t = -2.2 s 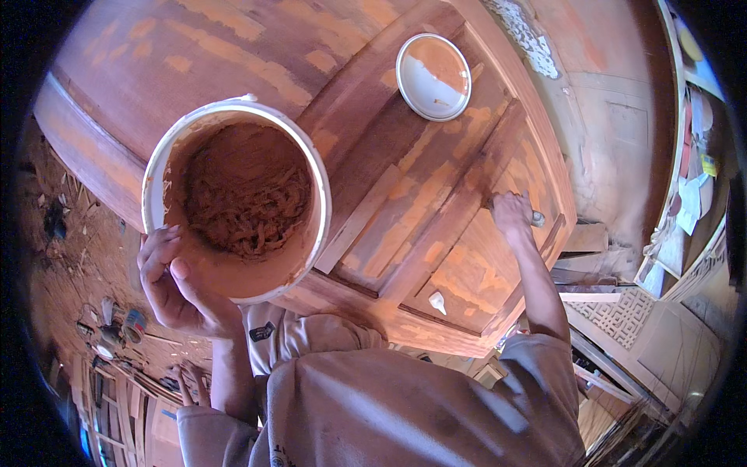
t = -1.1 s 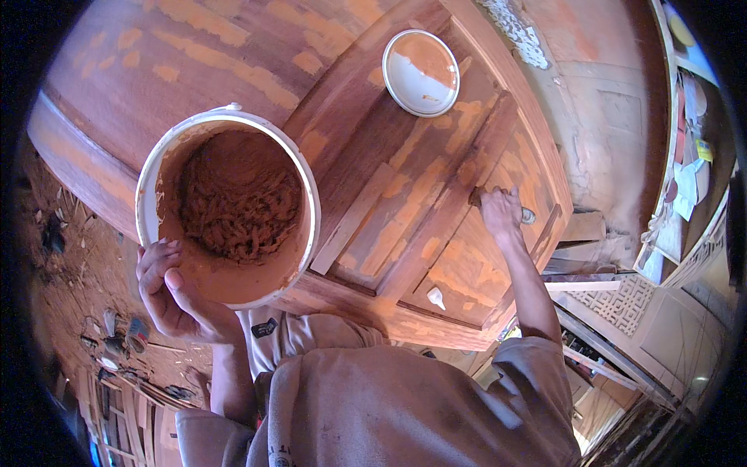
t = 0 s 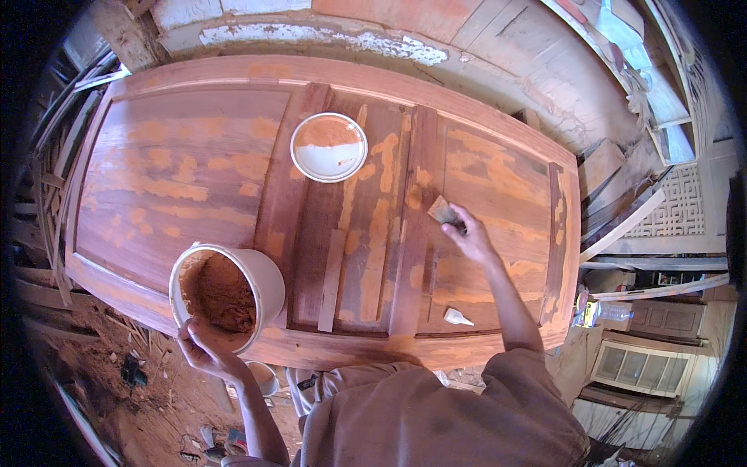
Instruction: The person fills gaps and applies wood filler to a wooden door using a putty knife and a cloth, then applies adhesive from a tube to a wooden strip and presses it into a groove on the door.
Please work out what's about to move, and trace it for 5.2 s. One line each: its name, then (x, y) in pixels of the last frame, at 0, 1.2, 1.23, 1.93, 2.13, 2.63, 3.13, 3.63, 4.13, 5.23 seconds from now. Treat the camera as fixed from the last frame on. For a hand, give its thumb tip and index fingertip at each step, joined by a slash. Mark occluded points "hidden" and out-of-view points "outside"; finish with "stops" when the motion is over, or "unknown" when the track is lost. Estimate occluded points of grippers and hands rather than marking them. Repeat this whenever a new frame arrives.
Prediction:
putty knife with wooden handle: (451, 218) (306, 320) (310, 321) (260, 302) (275, 294) (326, 330) (279, 293) (305, 307) (271, 233) (411, 380)
left hand: (189, 327)/(196, 321) (188, 338)/(195, 318) (188, 338)/(195, 318) (193, 338)/(197, 318) (192, 340)/(197, 319) (193, 329)/(196, 315) (194, 321)/(195, 312) (192, 316)/(192, 311) (200, 320)/(200, 315) (173, 306)/(171, 298)
right hand: (444, 227)/(450, 205) (325, 324)/(282, 325) (330, 326)/(288, 329) (277, 303)/(249, 312) (296, 296)/(250, 299) (324, 330)/(306, 313) (296, 306)/(262, 294) (315, 317)/(282, 310) (278, 264)/(268, 266) (405, 379)/(405, 387)

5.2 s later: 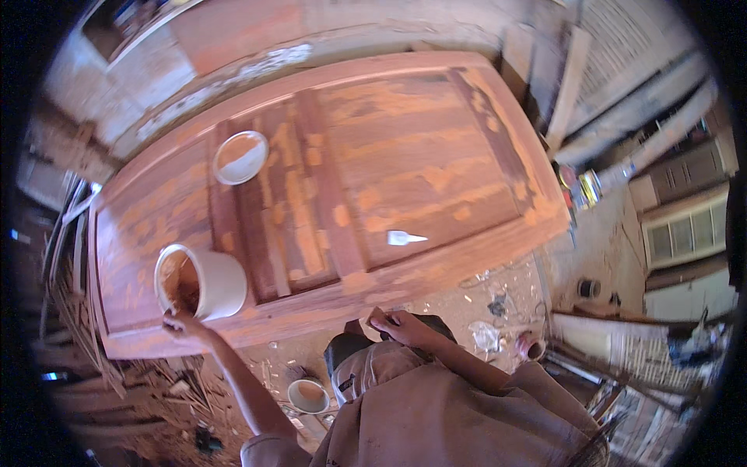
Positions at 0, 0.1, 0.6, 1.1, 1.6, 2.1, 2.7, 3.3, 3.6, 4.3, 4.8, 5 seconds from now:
putty knife with wooden handle: (386, 319) (417, 320) (473, 332) (510, 299) (507, 306) (553, 252) (543, 227) (526, 168) (527, 180) (530, 178) (532, 183) (536, 185)
left hand: (170, 313)/(171, 312) (168, 316)/(171, 313) (337, 341)/(326, 339) (331, 297)/(317, 294) (414, 253)/(400, 238) (421, 258)/(402, 242) (393, 266)/(389, 243) (400, 254)/(395, 234) stops
right hand: (375, 318)/(386, 331) (404, 319)/(410, 331) (472, 332)/(464, 334) (505, 301)/(499, 309) (506, 307)/(498, 307) (550, 256)/(547, 258) (544, 236)/(548, 224) (530, 173)/(514, 169) (528, 184)/(517, 180) (529, 186)/(515, 178) (530, 186)/(517, 179) (533, 190)/(520, 183)

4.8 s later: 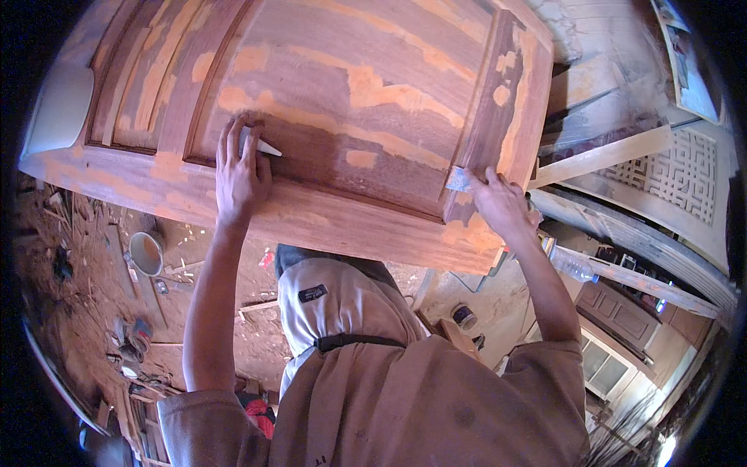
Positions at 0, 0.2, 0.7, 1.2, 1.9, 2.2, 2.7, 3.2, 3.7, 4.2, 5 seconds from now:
putty knife with wooden handle: (488, 191) (491, 197) (489, 196) (489, 191) (492, 191) (508, 182) (405, 240) (409, 155) (417, 156) (420, 156) (426, 164)
left hand: (254, 155)/(255, 124) (255, 156)/(256, 126) (255, 157)/(256, 125) (257, 157)/(259, 125) (260, 154)/(262, 125) (256, 158)/(258, 126) (361, 237)/(381, 206) (432, 167)/(426, 164) (440, 161)/(429, 149) (436, 161)/(428, 151) (444, 170)/(429, 168)
right hand: (483, 193)/(474, 171) (482, 200)/(474, 179) (481, 200)/(475, 183) (478, 195)/(474, 176) (487, 191)/(481, 179) (505, 190)/(506, 169) (397, 260)/(394, 244) (474, 249)/(488, 243) (479, 240)/(493, 237) (478, 240)/(492, 237) unknown

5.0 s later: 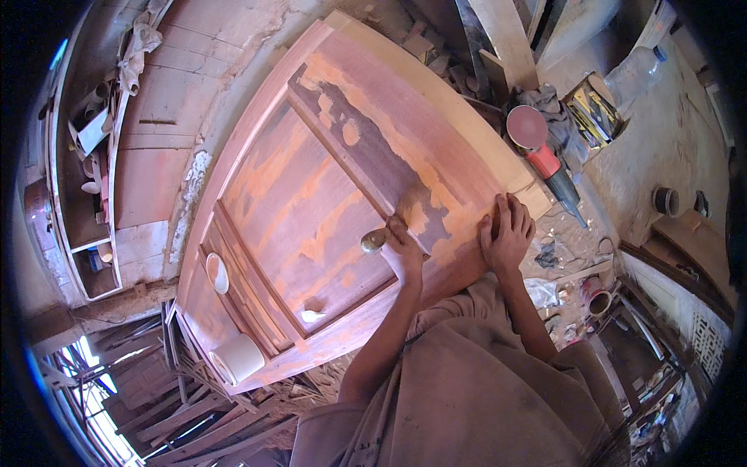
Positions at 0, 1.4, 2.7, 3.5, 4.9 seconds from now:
putty knife with wooden handle: (383, 233) (392, 229) (399, 328) (376, 338) (526, 238)
thin wooden strip: (251, 322) (251, 322) hidden (256, 333) (385, 217)
left hand: (395, 221)/(398, 224) (403, 225)/(407, 225) (396, 335)/(391, 319) (278, 332)/(271, 332) (414, 236)/(396, 224)

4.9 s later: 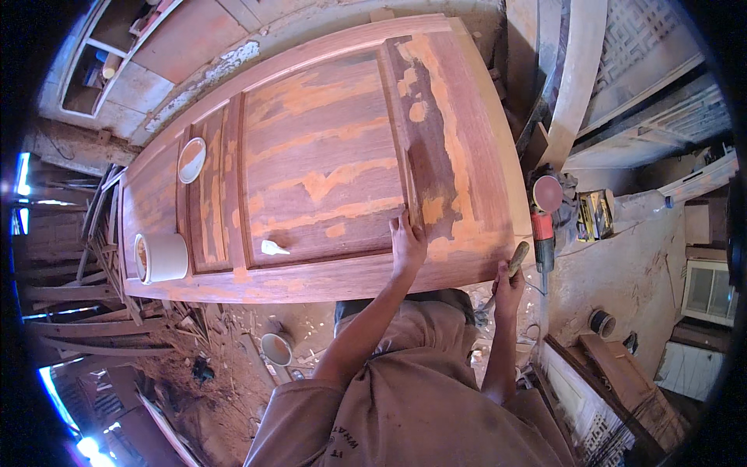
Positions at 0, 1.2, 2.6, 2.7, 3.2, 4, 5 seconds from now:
putty knife with wooden handle: (508, 273) (525, 234) (434, 212) (431, 217) (431, 215) (431, 209) (425, 215)
left hand: (414, 225)/(405, 207) (420, 225)/(415, 220) (419, 228)/(414, 215) stops
right hand: (505, 261)/(504, 268) (515, 229)/(511, 230) (421, 210)/(428, 215) (420, 217)/(428, 219) (423, 218)/(429, 215) (419, 212)/(427, 211) (416, 214)/(421, 202)

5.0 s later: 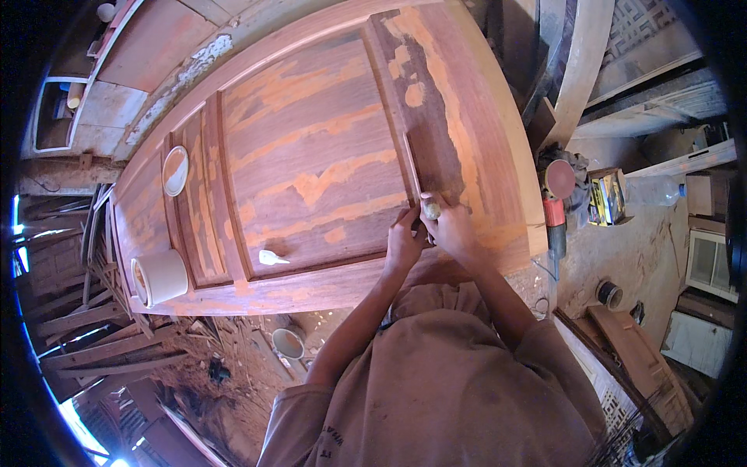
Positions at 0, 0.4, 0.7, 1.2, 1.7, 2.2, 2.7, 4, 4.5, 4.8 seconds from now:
putty knife with wooden handle: (431, 211) (432, 210) (433, 211) (436, 207) (461, 195) (521, 213) (518, 218) (530, 222) stops
right hand: (420, 211)/(425, 197) (419, 210)/(429, 205) (419, 209)/(430, 207) (422, 208)/(431, 198) (438, 200)/(445, 194) (512, 205)/(505, 205) (509, 211)/(502, 213) (524, 215)/(519, 213) (519, 213)/(512, 211) (524, 209)/(518, 208)

